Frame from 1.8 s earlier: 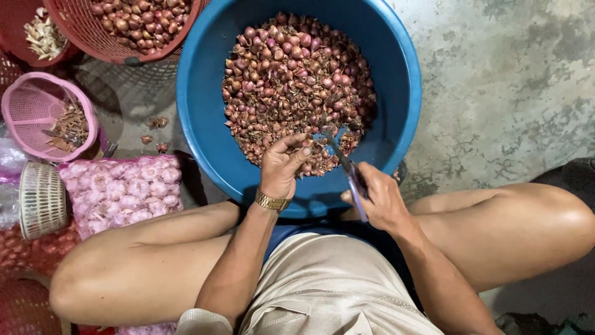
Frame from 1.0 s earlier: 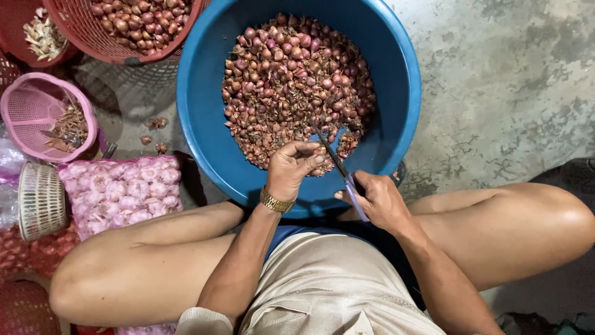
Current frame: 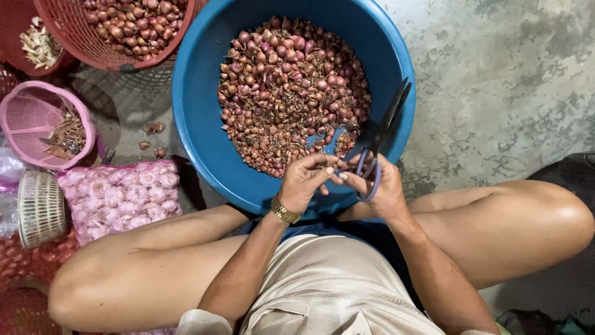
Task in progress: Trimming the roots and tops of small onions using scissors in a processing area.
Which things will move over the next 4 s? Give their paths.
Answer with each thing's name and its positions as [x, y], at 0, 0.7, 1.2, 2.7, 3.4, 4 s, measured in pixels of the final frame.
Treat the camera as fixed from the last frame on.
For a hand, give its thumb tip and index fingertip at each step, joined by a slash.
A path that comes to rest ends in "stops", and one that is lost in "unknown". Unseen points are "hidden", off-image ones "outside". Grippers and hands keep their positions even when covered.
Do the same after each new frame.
purple-handled scissors: [377, 147] [381, 144] [341, 169] [391, 139] [380, 146] [340, 171]
small red onion: [338, 170] [336, 167] [300, 141] hidden hidden hidden
small red onion: hidden hidden hidden hidden [318, 124] [302, 138]
left hand: [331, 169]/[335, 155] [334, 171]/[334, 157] [294, 147]/[290, 138] [335, 136]/[336, 134] [316, 126]/[315, 123] [298, 144]/[296, 127]
right hand: [340, 177]/[350, 164] [349, 169]/[358, 162] [329, 189]/[343, 177] [375, 151]/[377, 171] [361, 157]/[368, 175] [330, 203]/[351, 188]

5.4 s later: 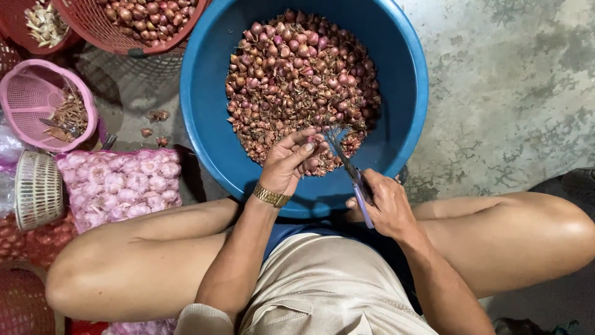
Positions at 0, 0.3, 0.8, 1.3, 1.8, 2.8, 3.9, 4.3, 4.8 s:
purple-handled scissors: [353, 171] [367, 160] [419, 144] [423, 144] [421, 142] [418, 142] stops
left hand: [311, 145]/[312, 132] [302, 140]/[302, 135] [293, 83]/[294, 72] [320, 146]/[322, 140] [312, 136]/[307, 132] [297, 143]/[290, 144] [300, 140]/[301, 138] [318, 148]/[319, 147] [329, 140]/[328, 137]
right hand: [342, 203]/[362, 191] [359, 180]/[362, 181] [420, 156]/[397, 163] [418, 154]/[396, 162] [412, 154]/[395, 161] [405, 152]/[395, 162] [401, 152]/[393, 161] stops

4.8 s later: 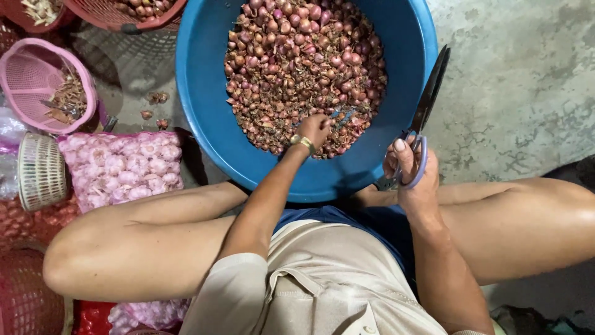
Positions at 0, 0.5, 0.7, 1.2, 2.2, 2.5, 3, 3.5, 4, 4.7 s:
purple-handled scissors: [416, 129] [355, 155] [347, 161] [346, 163] [347, 166] [398, 141] [406, 139] [405, 139] [378, 142] [363, 150]
small red onion: [327, 123] [311, 110] [312, 125] [322, 142] [320, 139] hidden hidden hidden hidden hidden
small red onion: hidden hidden hidden hidden hidden hidden hidden hidden [313, 103] [324, 120]
left hand: [329, 127]/[329, 124] [306, 112]/[312, 98] [305, 128]/[309, 110] [321, 144]/[320, 138] [319, 142]/[316, 129] [264, 89]/[267, 86] [310, 123]/[315, 119] [322, 127]/[319, 121] [307, 103]/[311, 94] [332, 125]/[329, 111]
right hand: [399, 141]/[392, 153] [345, 175]/[357, 178] [334, 196]/[361, 177] [338, 191]/[357, 181] [339, 185]/[359, 192] [386, 151]/[381, 164] [392, 147]/[385, 160] [392, 150]/[389, 166] [363, 159]/[370, 174] [359, 162]/[363, 178]

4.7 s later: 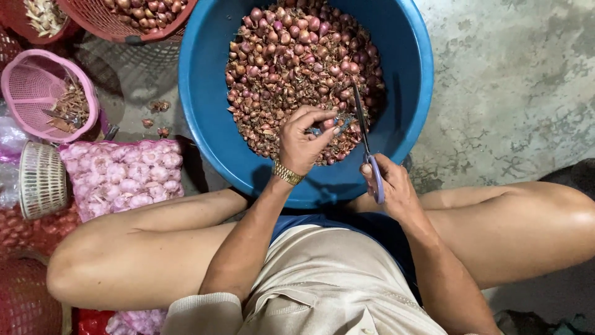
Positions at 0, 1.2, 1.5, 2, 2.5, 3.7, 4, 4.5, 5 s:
purple-handled scissors: [367, 153] [386, 144] [384, 143] [384, 145] [364, 155] [359, 161] [378, 150] [388, 144] [389, 144]
left hand: [336, 129]/[333, 114] [305, 131]/[306, 130] [328, 132]/[329, 126] [329, 125]/[330, 123] [321, 122]/[321, 109] [314, 122]/[325, 118] [306, 117]/[322, 117] [205, 11]/[237, 11] [328, 138]/[329, 133]
right hand: [363, 165]/[367, 181] [378, 157]/[376, 172] [374, 157]/[377, 175] [367, 162]/[373, 173] [359, 172]/[361, 173] [349, 180]/[366, 186] [366, 167]/[374, 176] [374, 160]/[378, 168] [373, 160]/[380, 171]

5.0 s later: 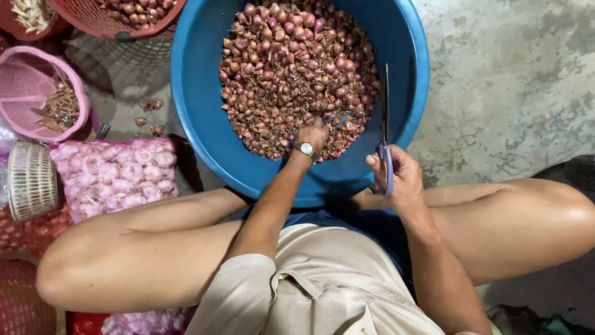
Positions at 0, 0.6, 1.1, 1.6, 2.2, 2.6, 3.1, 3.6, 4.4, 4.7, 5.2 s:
purple-handled scissors: [385, 140] [377, 143] [382, 141] [385, 141] [380, 141] [381, 141] [359, 150] [346, 156] [379, 148] [374, 145] [377, 143]
small red onion: hidden hidden hidden hidden hidden hidden [313, 111] [314, 127] hidden hidden hidden
left hand: [324, 134]/[325, 129] [318, 117]/[321, 107] [308, 145]/[305, 142] [309, 140]/[306, 149] [303, 124]/[295, 127] [297, 131]/[300, 123] [306, 114]/[307, 97] [313, 131]/[314, 116] [256, 64]/[259, 59] [281, 67]/[288, 76] [309, 126]/[310, 124]
right hand: [369, 157]/[376, 168] [364, 160]/[369, 169] [367, 159]/[374, 167] [367, 158]/[374, 168] [364, 158]/[371, 167] [365, 159]/[372, 167] [348, 170]/[359, 176] [334, 191]/[355, 167] [365, 163]/[372, 181] [362, 159]/[372, 180] [363, 158]/[371, 175]

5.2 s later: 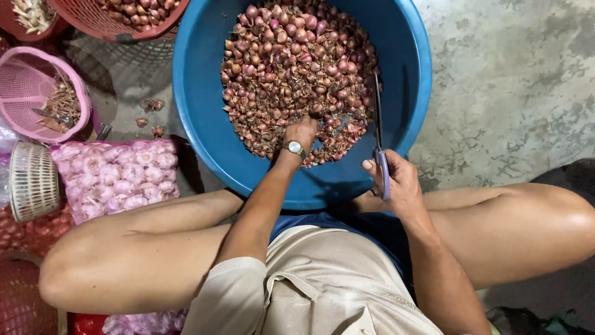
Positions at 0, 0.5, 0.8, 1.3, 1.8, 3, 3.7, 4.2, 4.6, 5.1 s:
purple-handled scissors: [379, 146] [362, 152] [349, 160] [351, 165] [357, 159] [351, 158] [377, 147] [383, 144] stops
small red onion: hidden [313, 105] [314, 126] [328, 140] [325, 133] [329, 139] hidden hidden hidden hidden
left hand: [309, 129]/[311, 127] [308, 107]/[310, 94] [316, 128]/[314, 112] [327, 143]/[322, 132] [320, 134]/[317, 128] [331, 140]/[322, 132] [287, 105]/[294, 114] [311, 141]/[301, 119] [303, 143]/[297, 140] [293, 128]/[296, 115]
right hand: [364, 161]/[373, 178] [356, 169]/[364, 180] [338, 189]/[360, 174] [344, 184]/[361, 193] [347, 178]/[361, 186] [334, 190]/[359, 171] [363, 164]/[373, 178] [372, 157]/[379, 177] stops

